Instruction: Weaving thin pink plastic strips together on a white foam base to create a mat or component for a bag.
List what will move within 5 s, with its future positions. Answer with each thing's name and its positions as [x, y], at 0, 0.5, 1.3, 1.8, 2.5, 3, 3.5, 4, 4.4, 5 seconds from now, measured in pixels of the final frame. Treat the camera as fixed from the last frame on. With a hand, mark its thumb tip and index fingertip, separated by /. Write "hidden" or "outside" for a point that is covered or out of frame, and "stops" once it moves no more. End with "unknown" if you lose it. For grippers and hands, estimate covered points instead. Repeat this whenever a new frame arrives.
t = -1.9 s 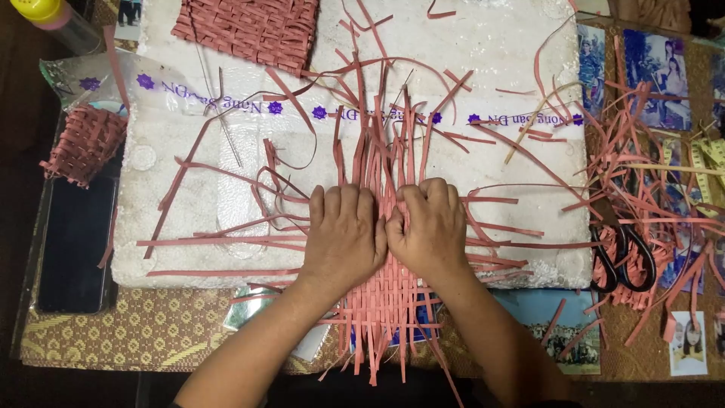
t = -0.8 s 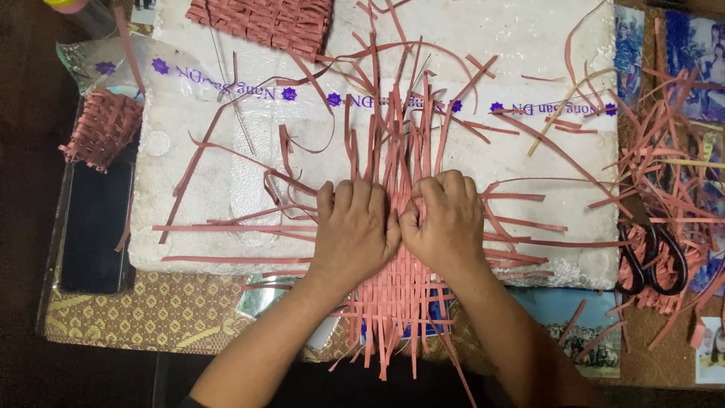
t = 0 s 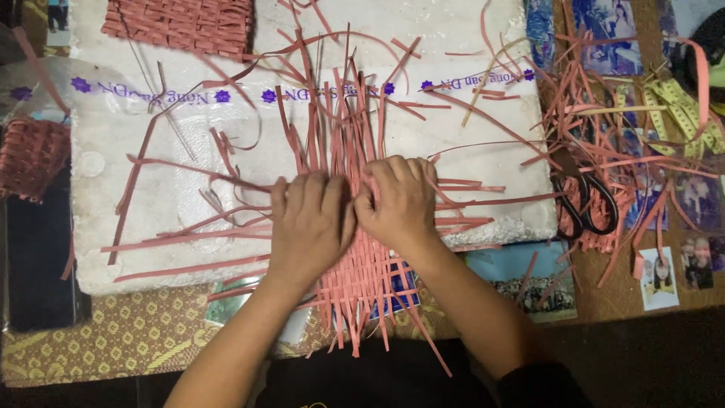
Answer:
long pink plastic strip: [702, 77] [702, 77] [702, 77] [702, 77] [704, 100] outside outside [485, 177] [501, 171] [506, 160]
left hand: [349, 204]/[338, 179] [352, 209]/[355, 180] [355, 204]/[364, 176] [354, 207]/[367, 177] [361, 208]/[371, 169] [361, 205]/[369, 166] [355, 207]/[369, 176] [352, 199]/[361, 178] [358, 186]/[364, 177] [367, 183]/[371, 170]
right hand: [365, 189]/[367, 176] [369, 189]/[366, 191] [374, 183]/[372, 171] [400, 227]/[382, 201] [586, 121]/[595, 122] outside outside [380, 179]/[372, 173] [398, 182]/[392, 176] [415, 170]/[406, 168]

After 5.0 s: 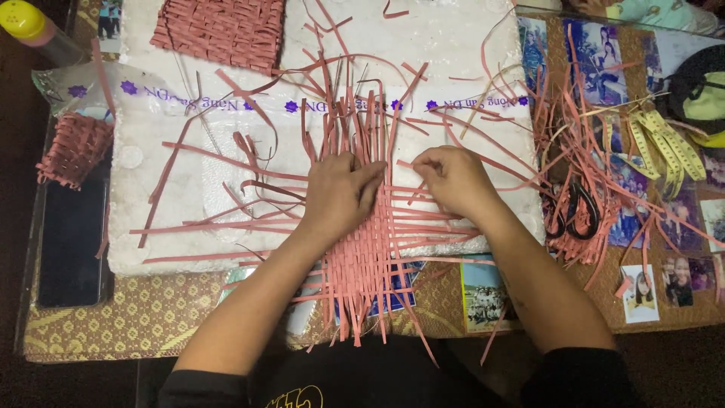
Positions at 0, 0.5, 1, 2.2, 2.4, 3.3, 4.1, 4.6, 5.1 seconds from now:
long pink plastic strip: [498, 167] [494, 166] [499, 169] [490, 162] [487, 164] [473, 143] [468, 126] [486, 145] [481, 149]
left hand: [377, 182]/[381, 171] [380, 185]/[375, 165] [373, 154]/[372, 140] [367, 168]/[373, 159] [368, 168]/[369, 165] [361, 172]/[362, 176] [362, 175]/[362, 179] [361, 169]/[365, 164] [363, 169]/[365, 164]
right hand: [419, 172]/[412, 171] [401, 167]/[394, 164] [403, 169]/[398, 167] [394, 166]/[398, 156] [394, 167]/[395, 160] [389, 163]/[385, 157] [377, 174]/[373, 175] [383, 179]/[380, 178] [384, 181]/[381, 181]

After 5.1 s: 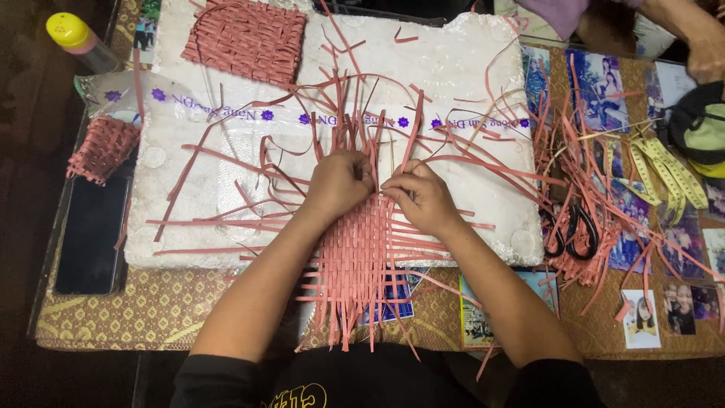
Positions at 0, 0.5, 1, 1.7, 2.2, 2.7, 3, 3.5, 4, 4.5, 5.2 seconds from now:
long pink plastic strip: [478, 162] [474, 161] [470, 161] [477, 162] [477, 172] [473, 167] [472, 167] [478, 168] [479, 168] [478, 168] [473, 148]
left hand: [368, 177]/[370, 173] [378, 175]/[368, 154] [371, 184]/[367, 184] [354, 171]/[360, 164] [363, 164]/[356, 165] [360, 164]/[362, 167] [361, 171]/[364, 172] [363, 178]/[361, 179] [354, 183]/[358, 184] [355, 183]/[354, 184] [357, 180]/[368, 164]

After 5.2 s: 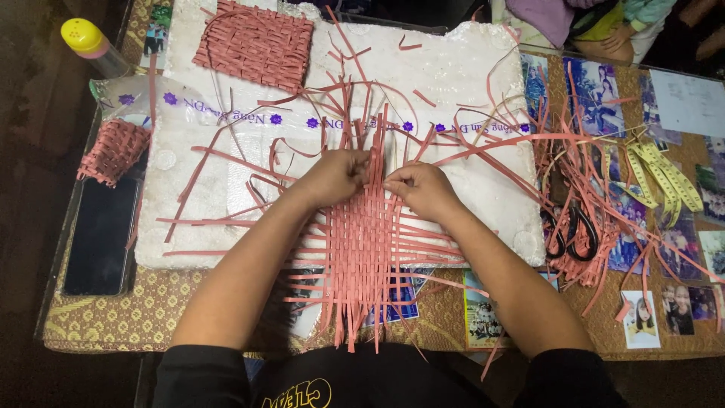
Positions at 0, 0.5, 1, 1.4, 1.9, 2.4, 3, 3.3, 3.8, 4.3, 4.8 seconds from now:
long pink plastic strip: [476, 150] [477, 165] [450, 166] [461, 170] [457, 164] [451, 156] [447, 169] [450, 173] [448, 169] [443, 145] [452, 135]
left hand: [362, 181]/[372, 166] [362, 191]/[366, 160] [360, 192]/[362, 158] [356, 190]/[358, 186] [356, 190]/[361, 188] [355, 192]/[362, 185] [356, 191]/[361, 192] [356, 190]/[361, 192] [352, 190]/[359, 183] [351, 190]/[356, 177] [348, 190]/[360, 186]
right hand: [388, 184]/[386, 184] [387, 185]/[386, 174] [428, 166]/[428, 161] [420, 178]/[423, 186] [418, 186]/[419, 190] [414, 184]/[415, 188] [419, 199]/[414, 178] [375, 194]/[371, 188] [377, 193]/[370, 172] [372, 188]/[360, 173] [373, 184]/[368, 184]

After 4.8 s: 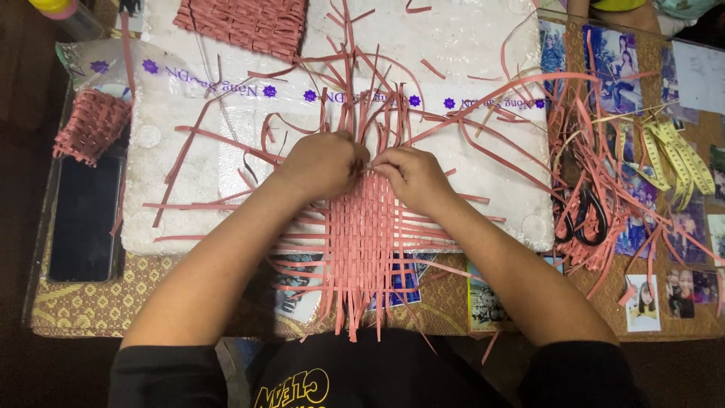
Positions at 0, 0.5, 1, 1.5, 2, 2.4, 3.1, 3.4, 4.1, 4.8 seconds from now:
long pink plastic strip: [464, 112] [465, 112] [465, 112] [465, 112] [471, 110] [475, 109] [467, 108] [468, 102] [466, 96] [464, 96]
left hand: [350, 172]/[363, 168] [342, 176]/[365, 160] [361, 162]/[365, 159] [364, 164]/[367, 154] [361, 164]/[360, 158] [362, 162]/[356, 159] [369, 152]/[366, 157] [356, 176]/[360, 174] [350, 158]/[357, 159] [363, 151]/[354, 151]

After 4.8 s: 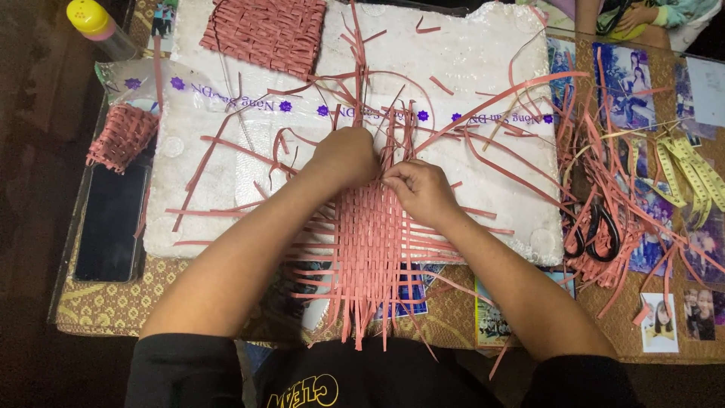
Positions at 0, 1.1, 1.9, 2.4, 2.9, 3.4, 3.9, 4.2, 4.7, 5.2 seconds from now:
long pink plastic strip: [471, 112] [470, 100] [472, 110] [481, 111] [494, 166] [486, 171] [475, 154] [476, 139] [473, 139] [470, 152]
left hand: [374, 164]/[365, 163] [346, 193]/[354, 194] [358, 189]/[361, 181] [355, 191]/[360, 183] [359, 189]/[355, 181] [362, 191]/[356, 174] [360, 189]/[355, 178] [362, 190]/[355, 181] [359, 185]/[356, 179] [357, 195]/[353, 179]
right hand: [387, 180]/[383, 179] [387, 181]/[384, 179] [385, 179]/[379, 177] [428, 147]/[425, 139] [424, 176]/[424, 174] [435, 185]/[431, 184] [434, 189]/[431, 183] [398, 173]/[394, 168] [393, 189]/[394, 172] [389, 191]/[397, 183]

